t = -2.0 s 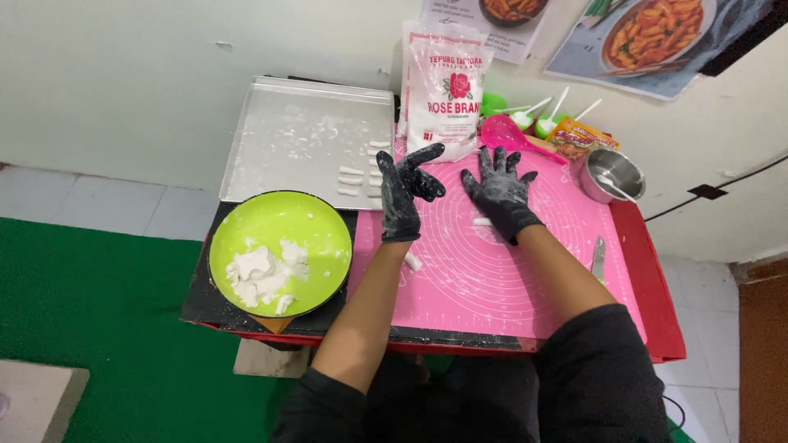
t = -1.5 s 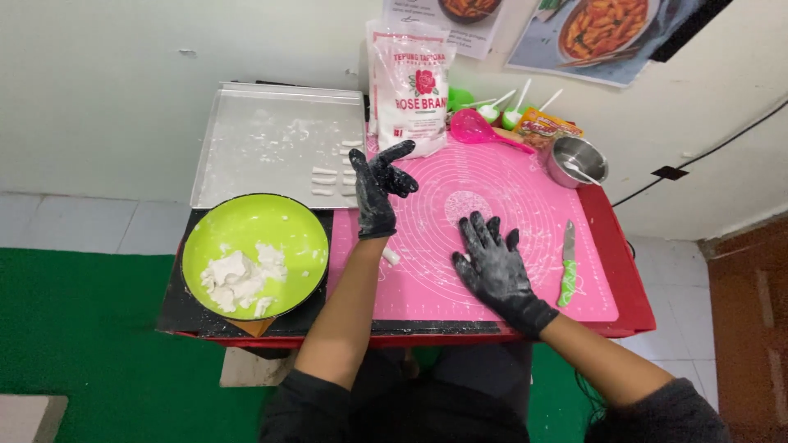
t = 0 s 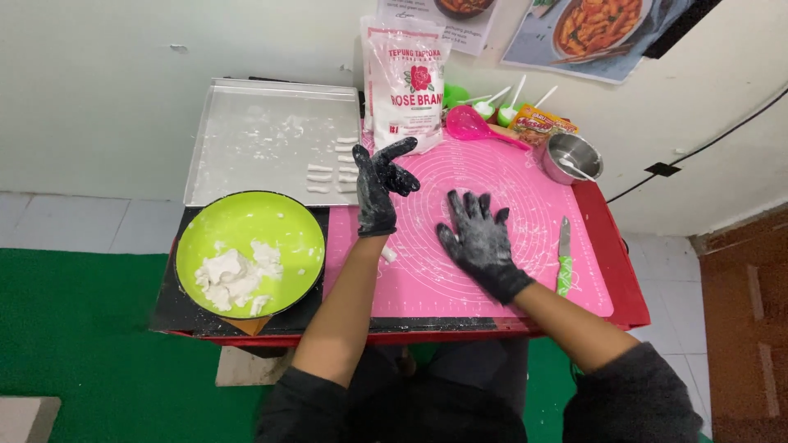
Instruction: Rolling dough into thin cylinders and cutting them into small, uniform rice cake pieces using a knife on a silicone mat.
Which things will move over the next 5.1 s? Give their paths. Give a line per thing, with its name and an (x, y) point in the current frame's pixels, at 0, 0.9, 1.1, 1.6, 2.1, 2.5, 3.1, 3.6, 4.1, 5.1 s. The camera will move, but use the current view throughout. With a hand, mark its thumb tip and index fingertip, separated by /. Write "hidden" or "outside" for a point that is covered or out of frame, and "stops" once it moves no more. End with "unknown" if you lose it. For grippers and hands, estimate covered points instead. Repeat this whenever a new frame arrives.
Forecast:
long white dough rope: hidden hidden hidden (454, 213) (460, 222) (465, 228) hidden hidden (457, 217) (458, 214)
left hand: (356, 150)/(410, 143) (367, 149)/(414, 142) (373, 147)/(413, 147) (381, 148)/(415, 150) (387, 151)/(417, 157) (390, 149)/(418, 155) (400, 151)/(423, 159) (423, 160)/(436, 166) (428, 168)/(428, 176) (427, 169)/(429, 172)
right hand: (439, 228)/(450, 191) (445, 238)/(445, 205) (442, 226)/(440, 194) (415, 183)/(420, 153) (448, 246)/(444, 208) (426, 212)/(429, 182) (433, 220)/(436, 185) (437, 228)/(441, 202) (423, 188)/(431, 155) (421, 186)/(430, 155)

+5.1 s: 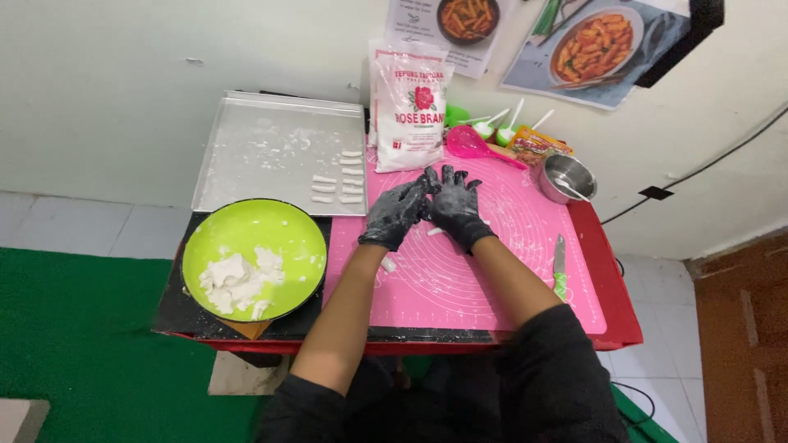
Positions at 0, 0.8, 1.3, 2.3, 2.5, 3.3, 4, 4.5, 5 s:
long white dough rope: (456, 228) (459, 233) (461, 237) (461, 238) (461, 238) (452, 234) (451, 229) (453, 244) (460, 254)
left hand: (426, 183)/(428, 186) (427, 181)/(432, 181) (429, 180)/(429, 175) (423, 180)/(432, 175) (419, 178)/(423, 173) (425, 182)/(416, 176) stops
right hand: (421, 200)/(430, 170) (446, 262)/(444, 232) (418, 223)/(422, 191) (429, 257)/(433, 219) (416, 228)/(418, 192) (425, 215)/(429, 182) (422, 207)/(431, 180) (434, 234)/(439, 199) (434, 247)/(443, 209)

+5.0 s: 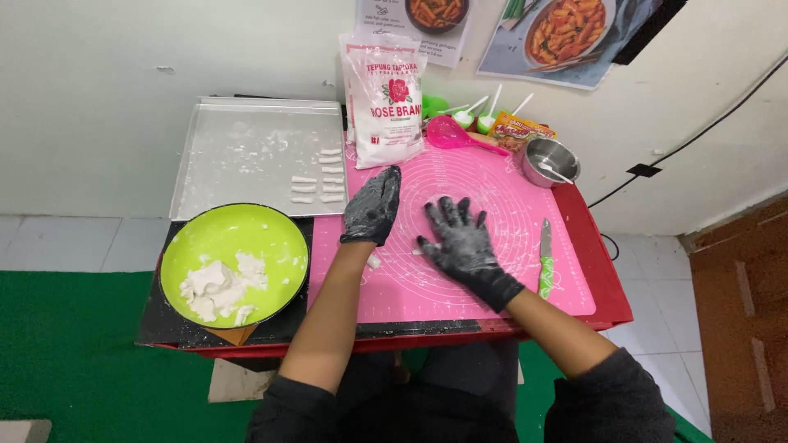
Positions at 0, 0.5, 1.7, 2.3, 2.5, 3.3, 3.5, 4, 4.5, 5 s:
long white dough rope: (446, 246) (439, 221) (439, 221) (443, 251) (442, 249) (440, 247) (447, 248) (441, 225) (450, 245) (438, 223)
left hand: (403, 174)/(395, 169) (401, 173)/(393, 169) (409, 180)/(398, 171) (402, 174)/(389, 160) stops
right hand: (420, 241)/(427, 202) (393, 202)/(399, 171) (392, 212)/(394, 181) (459, 223)/(460, 189) (429, 243)/(428, 208) (425, 230)/(427, 195) (451, 231)/(452, 199) (397, 208)/(399, 178) (407, 254)/(408, 219) (391, 202)/(391, 171)

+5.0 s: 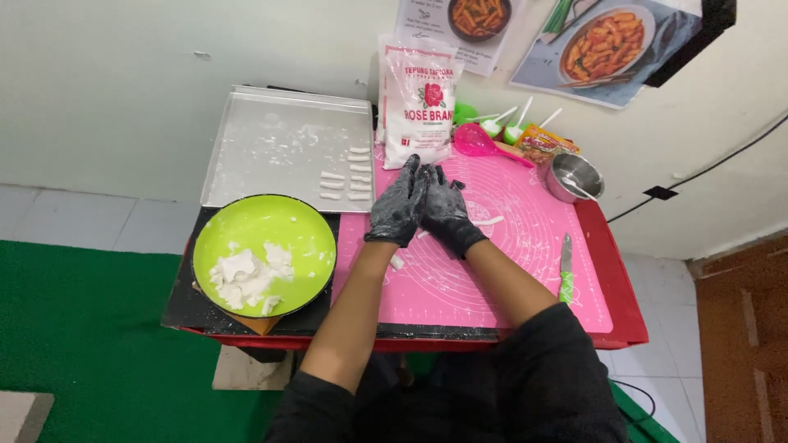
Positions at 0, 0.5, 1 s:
long white dough rope: (462, 226) (473, 248) (476, 253)
right hand: (414, 203)/(416, 172) (426, 255)/(429, 216) (544, 198)/(532, 173)

